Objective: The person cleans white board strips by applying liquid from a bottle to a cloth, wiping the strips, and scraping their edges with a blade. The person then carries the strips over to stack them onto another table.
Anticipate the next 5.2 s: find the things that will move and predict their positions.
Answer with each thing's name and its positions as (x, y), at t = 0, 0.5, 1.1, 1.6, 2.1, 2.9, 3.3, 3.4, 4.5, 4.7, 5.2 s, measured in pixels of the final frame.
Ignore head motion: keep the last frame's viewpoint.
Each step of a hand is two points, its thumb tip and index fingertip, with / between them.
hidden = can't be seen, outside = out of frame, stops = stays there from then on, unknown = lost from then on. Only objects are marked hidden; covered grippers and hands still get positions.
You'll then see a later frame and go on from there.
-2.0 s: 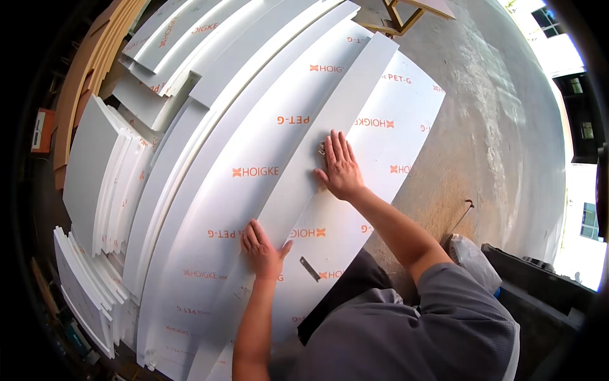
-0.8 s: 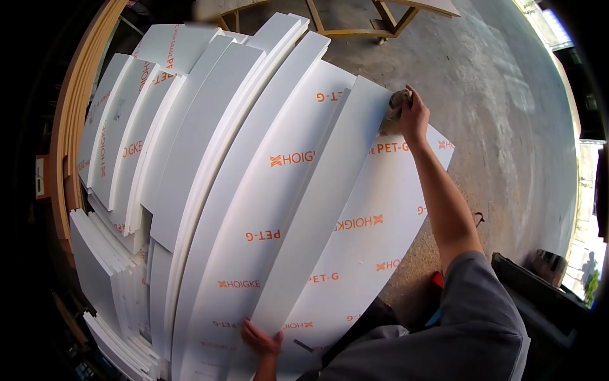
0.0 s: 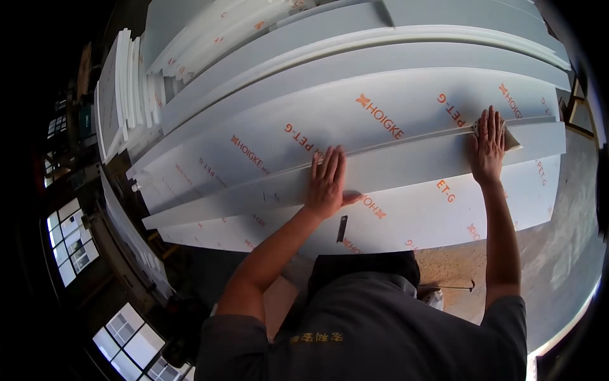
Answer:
crumpled beige cloth: (504, 139) (249, 165) (209, 181) (184, 187) (149, 194) (149, 199) (177, 200) (180, 200) hidden hidden hidden
wide white board strip: (371, 170) (230, 189) (203, 192) (169, 199) (156, 201) (155, 202) (166, 204) (170, 203) (155, 237) (148, 246) (152, 280)
left hand: (382, 183)/(367, 141) (204, 191)/(189, 186) (186, 200)/(173, 193) (154, 206)/(153, 205) (148, 211)/(152, 205) (147, 211)/(149, 207) (164, 210)/(153, 195) (167, 210)/(155, 194) (142, 252)/(130, 244) (139, 264)/(128, 260) (153, 297)/(146, 286)
right hand: (481, 135)/(491, 112) (231, 186)/(223, 165) (211, 204)/(200, 181) (191, 203)/(179, 182) (155, 207)/(147, 194) (150, 213)/(146, 204) (178, 206)/(174, 193) (180, 205)/(176, 192) (179, 221)/(188, 204) (129, 219)/(133, 203) (105, 248)/(104, 239)

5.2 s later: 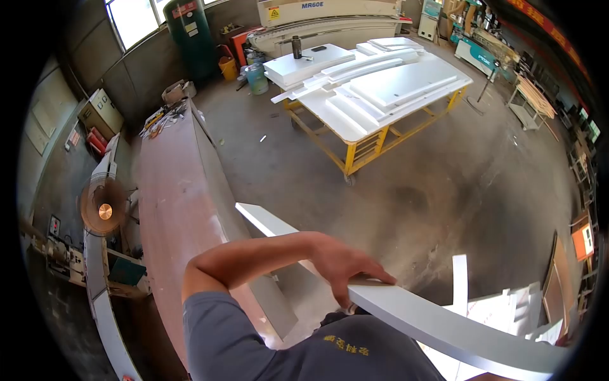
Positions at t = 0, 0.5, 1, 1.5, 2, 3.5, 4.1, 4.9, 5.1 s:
crumpled beige cloth: hidden (462, 131) (332, 79) (319, 84) (328, 91) (390, 250) (467, 305) (457, 248) (462, 283)
wide white board strip: (390, 305) (320, 122) (313, 86) (308, 81) (322, 83) hidden hidden hidden hidden
narrow white board strip: (460, 295) (460, 295) (460, 295) (460, 295) (460, 295) (460, 295) (459, 341) stops
left hand: (344, 307)/(393, 284) (179, 164)/(184, 166) (170, 172)/(167, 177) (216, 123)/(214, 127) (228, 124)/(226, 128) (385, 199)/(384, 203) (460, 256)/(455, 261) (459, 235)/(454, 254) (467, 237)/(457, 255)
right hand: (551, 298)/(550, 285) (475, 96)/(472, 96) (334, 58)/(335, 62) (320, 72)/(319, 76) (327, 81)/(326, 86) (397, 258)/(400, 256) (459, 302)/(470, 311) (448, 245)/(459, 247) (454, 283)/(465, 289)

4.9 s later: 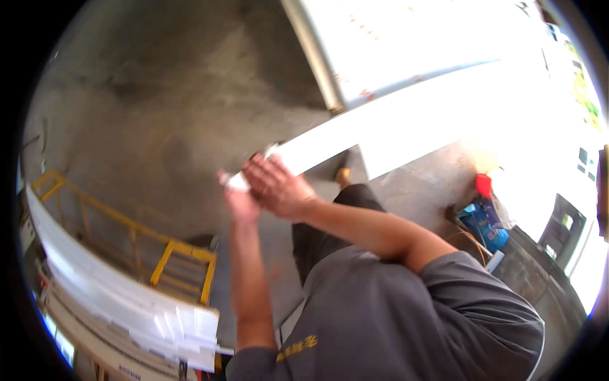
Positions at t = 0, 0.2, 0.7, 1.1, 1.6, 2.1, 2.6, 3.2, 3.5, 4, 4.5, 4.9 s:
crumpled beige cloth: (249, 171) (315, 135) (439, 72) (492, 62) (520, 57) (533, 57) (542, 59) (532, 54) (540, 55) (543, 78) (539, 77) (526, 79)
narrow white board strip: (404, 102) (416, 98) (476, 80) (504, 72) (489, 72) (529, 63) (528, 61) (526, 61) (527, 62) (528, 62) (533, 71) (504, 70)
left hand: (220, 172)/(254, 156) (222, 171)/(258, 155) (432, 91)/(411, 66) (433, 80)/(422, 61) (435, 72)/(420, 54) (524, 73)/(524, 57) (527, 72)/(524, 56) (525, 72)/(521, 55) (527, 71)/(523, 55) (525, 70)/(523, 56) (538, 73)/(531, 70) (519, 78)/(518, 64)
right hand: (259, 202)/(247, 172) (323, 159)/(325, 122) (433, 81)/(441, 64) (484, 68)/(486, 55) (516, 59)/(519, 53) (530, 59)/(532, 54) (538, 57)/(540, 54) (533, 59)/(532, 51) (537, 52)/(540, 52) (542, 75)/(541, 74) (541, 74)/(535, 71) (525, 75)/(524, 74)

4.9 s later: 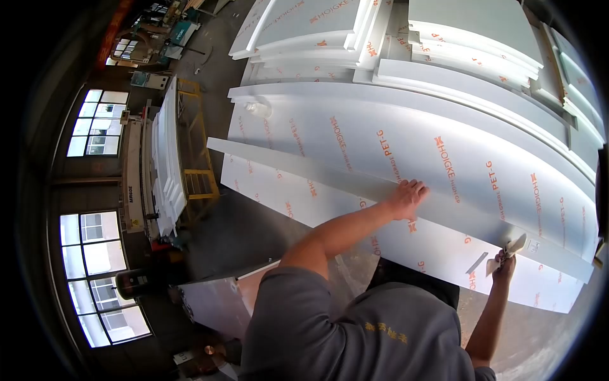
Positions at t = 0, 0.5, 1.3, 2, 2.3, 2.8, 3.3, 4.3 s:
crumpled beige cloth: (505, 253) (522, 192) (556, 209) (595, 230) (596, 239) (570, 204) (472, 179) (268, 134)
narrow white board strip: (419, 204) (459, 196) (530, 221) (536, 225) (539, 227) (522, 216) (440, 187) (440, 187)
left hand: (413, 216)/(422, 194) (420, 199)/(423, 169) (504, 214)/(511, 189) (520, 215)/(520, 192) (521, 215)/(520, 192) (512, 211)/(516, 187) (338, 243)/(327, 226) (244, 208)/(241, 200)
right hand: (509, 247)/(507, 243) (509, 204)/(521, 194) (547, 221)/(559, 212) (586, 230)/(594, 231) (587, 237)/(595, 239) (559, 218)/(570, 204) (462, 203)/(476, 182) (264, 158)/(266, 139)

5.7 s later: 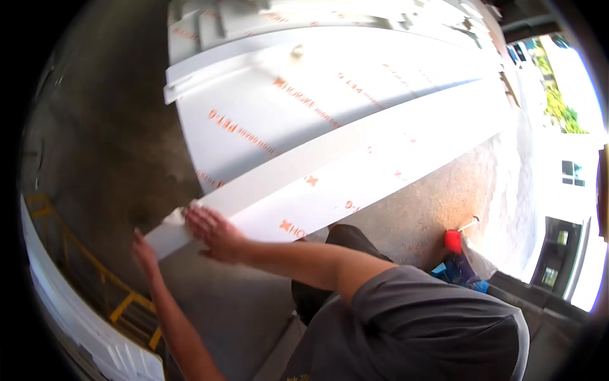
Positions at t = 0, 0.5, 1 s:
crumpled beige cloth: (184, 215) (446, 133) (527, 96)
narrow white board strip: (347, 138) (380, 173) (358, 330)
left hand: (137, 231)/(139, 238) (112, 326)/(116, 327) outside/(173, 380)
right hand: (294, 189)/(285, 176) (455, 129)/(446, 129) (521, 108)/(515, 108)

